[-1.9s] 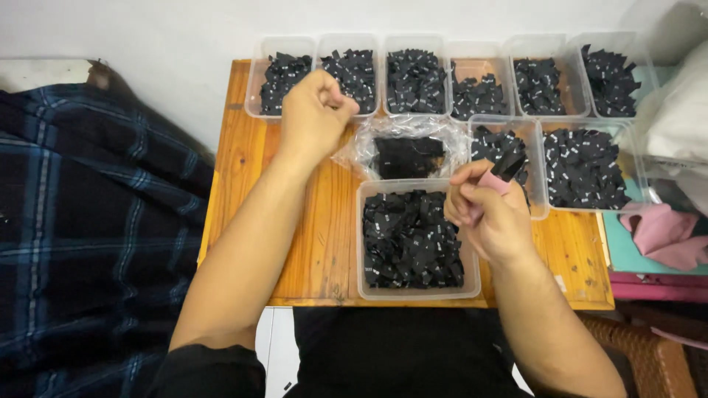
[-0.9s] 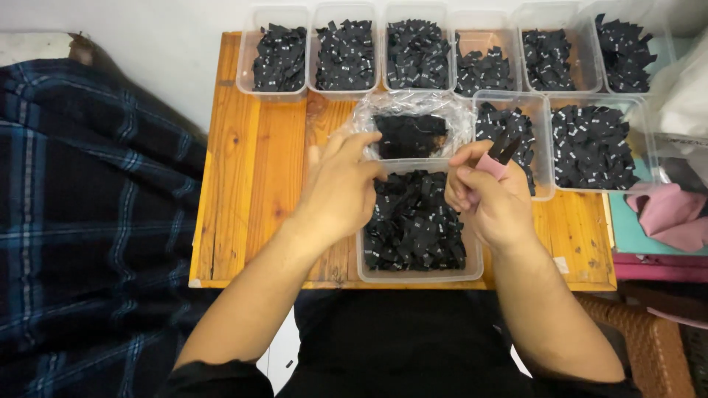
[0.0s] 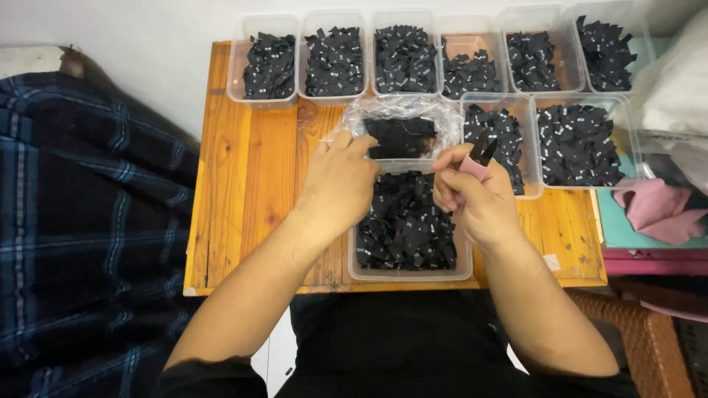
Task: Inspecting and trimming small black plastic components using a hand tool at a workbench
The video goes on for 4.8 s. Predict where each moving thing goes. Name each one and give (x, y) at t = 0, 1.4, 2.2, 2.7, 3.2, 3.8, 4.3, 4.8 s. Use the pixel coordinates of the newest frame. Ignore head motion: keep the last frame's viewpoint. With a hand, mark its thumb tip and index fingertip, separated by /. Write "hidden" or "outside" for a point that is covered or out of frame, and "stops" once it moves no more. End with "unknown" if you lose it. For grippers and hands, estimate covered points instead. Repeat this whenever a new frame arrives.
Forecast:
pink-handled thread snips: (476, 165) (453, 184) (453, 161) (427, 142) (419, 148) (414, 150) stops
small black size label: hidden (408, 203) (413, 171) (409, 142) stops
left hand: (371, 176)/(376, 178) (401, 213)/(401, 203) (408, 180)/(409, 163) (401, 140)/(407, 133) (400, 138)/(402, 135) (396, 141)/(402, 142) stops
right hand: (443, 174)/(436, 165) (422, 193)/(416, 194) (423, 174)/(420, 173) (447, 146)/(425, 158) (425, 154)/(416, 156) (420, 156)/(414, 160) (420, 157)/(415, 166) (421, 157)/(417, 168)

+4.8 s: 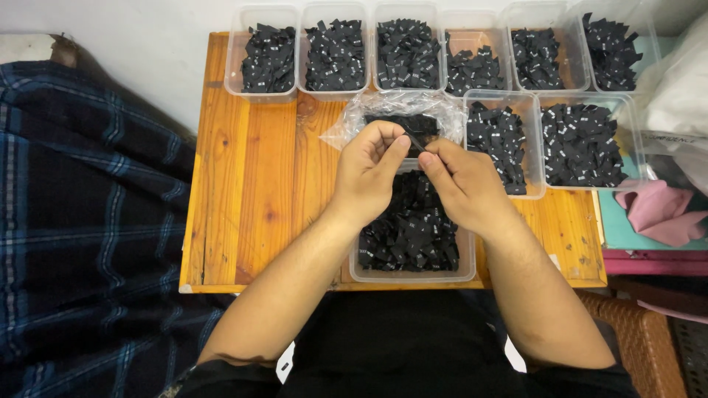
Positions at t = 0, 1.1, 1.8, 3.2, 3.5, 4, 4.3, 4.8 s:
pink-handled thread snips: (418, 144) (419, 144) (419, 146) (465, 149) (479, 145) (604, 97) (670, 54) (659, 55)
small black size label: (410, 138) (411, 140) (414, 142) (423, 146) (435, 146) hidden hidden hidden
left hand: (404, 136)/(408, 139) (405, 140)/(409, 142) (408, 141)/(413, 143) (417, 155)/(424, 133) (419, 157)/(417, 119) (339, 133)/(336, 118) (341, 138)/(342, 122) (346, 140)/(351, 132)
right hand: (426, 154)/(422, 165) (427, 155)/(424, 164) (428, 154)/(421, 165) (432, 155)/(436, 146) (446, 142)/(447, 141) (573, 86)/(576, 87) (649, 53)/(647, 61) (655, 47)/(655, 74)

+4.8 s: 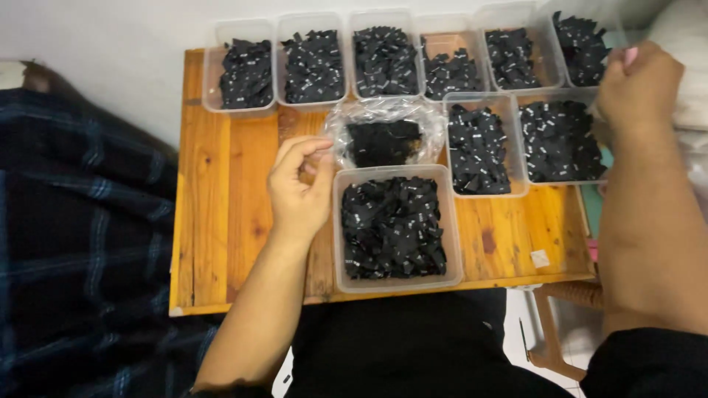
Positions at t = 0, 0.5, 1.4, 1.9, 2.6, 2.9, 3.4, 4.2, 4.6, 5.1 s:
pink-handled thread snips: (628, 54) (573, 104) (431, 205) (436, 203) (425, 204) (434, 204) (459, 193) (616, 156) (569, 167) (461, 208)
small black size label: hidden hidden (381, 212) (376, 204) (386, 213) (395, 212) (419, 196) hidden hidden hidden
left hand: (327, 155)/(331, 147) (350, 218)/(362, 217) (379, 223)/(386, 193) (375, 210)/(384, 185) (384, 218)/(392, 162) (385, 212)/(387, 163) (389, 220)/(383, 168) (377, 225)/(380, 201) (379, 227)/(381, 203) (379, 233)/(385, 214)
right hand: (624, 47)/(626, 72) (530, 101)/(533, 94) (403, 217)/(398, 201) (408, 214)/(405, 202) (395, 213)/(394, 208) (402, 212)/(402, 207) (420, 200)/(424, 203) (585, 146)/(587, 149) (544, 161)/(557, 135) (433, 202)/(426, 188)

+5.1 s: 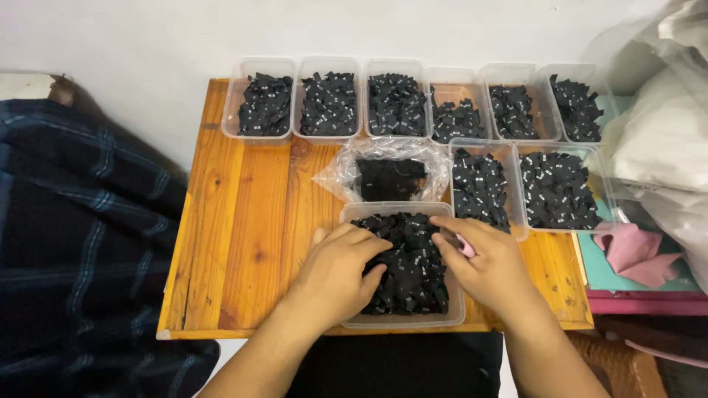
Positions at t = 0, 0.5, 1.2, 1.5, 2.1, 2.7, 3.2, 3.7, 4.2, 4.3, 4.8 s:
pink-handled thread snips: (464, 245) (441, 242) (439, 240) (440, 239) (437, 239) (447, 242) (452, 233) (450, 239) (427, 237) (421, 238) (439, 241)
left hand: (382, 265)/(389, 246) (386, 253)/(388, 244) (393, 249)/(392, 239) (395, 250)/(395, 239) (398, 254)/(396, 243) (393, 253)/(390, 242) (375, 238)/(393, 233) (363, 233)/(401, 231) (373, 242)/(397, 233) (377, 244)/(398, 233) (387, 241)/(404, 230)
right hand: (436, 238)/(430, 223) (408, 245)/(406, 229) (414, 253)/(402, 233) (414, 248)/(408, 234) (406, 249)/(406, 238) (413, 251)/(410, 237) (421, 244)/(417, 235) (417, 244)/(415, 237) (399, 235)/(395, 230) (395, 236)/(391, 231) (409, 246)/(413, 223)

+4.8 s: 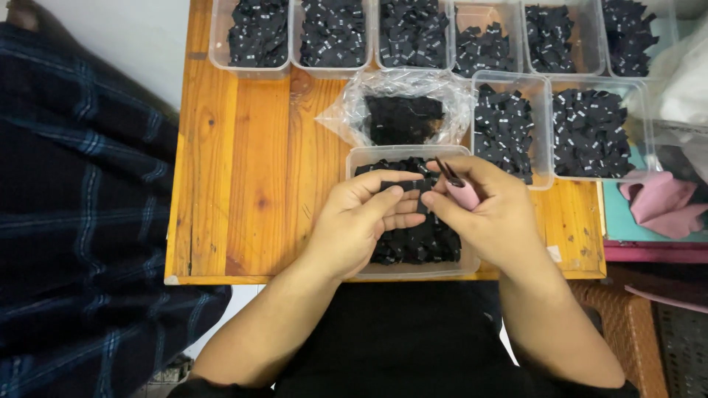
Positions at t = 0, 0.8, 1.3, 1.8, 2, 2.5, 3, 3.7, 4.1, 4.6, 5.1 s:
pink-handled thread snips: (459, 189) (457, 183) (462, 179) (466, 179) (485, 174) (493, 188) (492, 185) (503, 168) (498, 170) (494, 183) (490, 175)
small bunch of black size labels: (406, 188) (408, 185) (407, 188) (397, 189) (397, 184) (397, 49) hidden hidden hidden hidden hidden
small black size label: hidden hidden hidden hidden hidden hidden hidden hidden (428, 163) (429, 173) (433, 177)
left hand: (401, 189)/(421, 176) (390, 181)/(413, 176) (391, 180)/(412, 173) (405, 182)/(413, 171) (373, 159)/(413, 161) (395, 33)/(409, 28) (438, 19)/outside (436, 190)/(440, 151) (423, 180)/(418, 148) (421, 185)/(421, 160) (440, 191)/(435, 171)
right hand: (426, 195)/(430, 169) (426, 193)/(429, 182) (435, 189)/(437, 189) (436, 193)/(440, 189) (449, 181)/(454, 181) (455, 187)/(464, 196) (453, 186)/(459, 198) (466, 162)/(458, 159) (456, 172)/(458, 167) (451, 186)/(444, 174) (447, 170)/(445, 168)

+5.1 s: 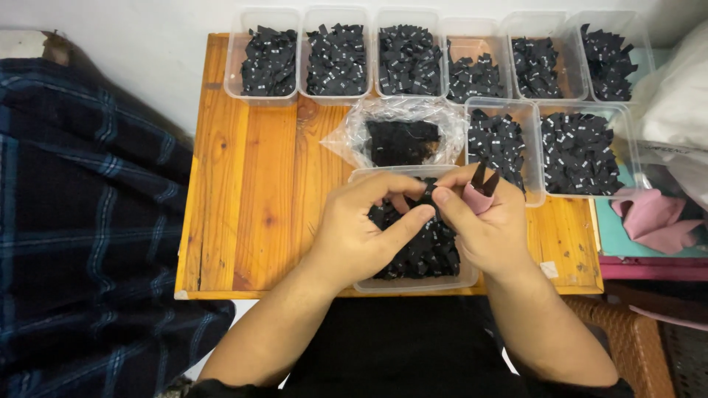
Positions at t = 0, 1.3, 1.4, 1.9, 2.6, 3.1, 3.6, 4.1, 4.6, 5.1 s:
pink-handled thread snips: (479, 193) (481, 180) (488, 175) (478, 169) (470, 164) (464, 172) (463, 174) (458, 192) (457, 192) (453, 184)
small black size label: (426, 196) (428, 172) (401, 144) hidden hidden hidden hidden hidden hidden hidden
left hand: (432, 208)/(427, 189) (419, 182)/(418, 174) (400, 148)/(401, 142) (331, 76)/(330, 72) (399, 160)/(398, 157) (385, 216)/(384, 199) (376, 214)/(391, 201) (392, 206)/(394, 182) (402, 206)/(403, 173) (394, 199)/(398, 172)
right hand: (440, 189)/(438, 187) (446, 175)/(439, 164) (456, 170)/(448, 155) (446, 172)/(436, 158) (439, 166)/(437, 152) (439, 169)/(436, 157) (439, 173)/(438, 162) (424, 191)/(422, 176) (421, 191)/(423, 185) (431, 187)/(426, 186)

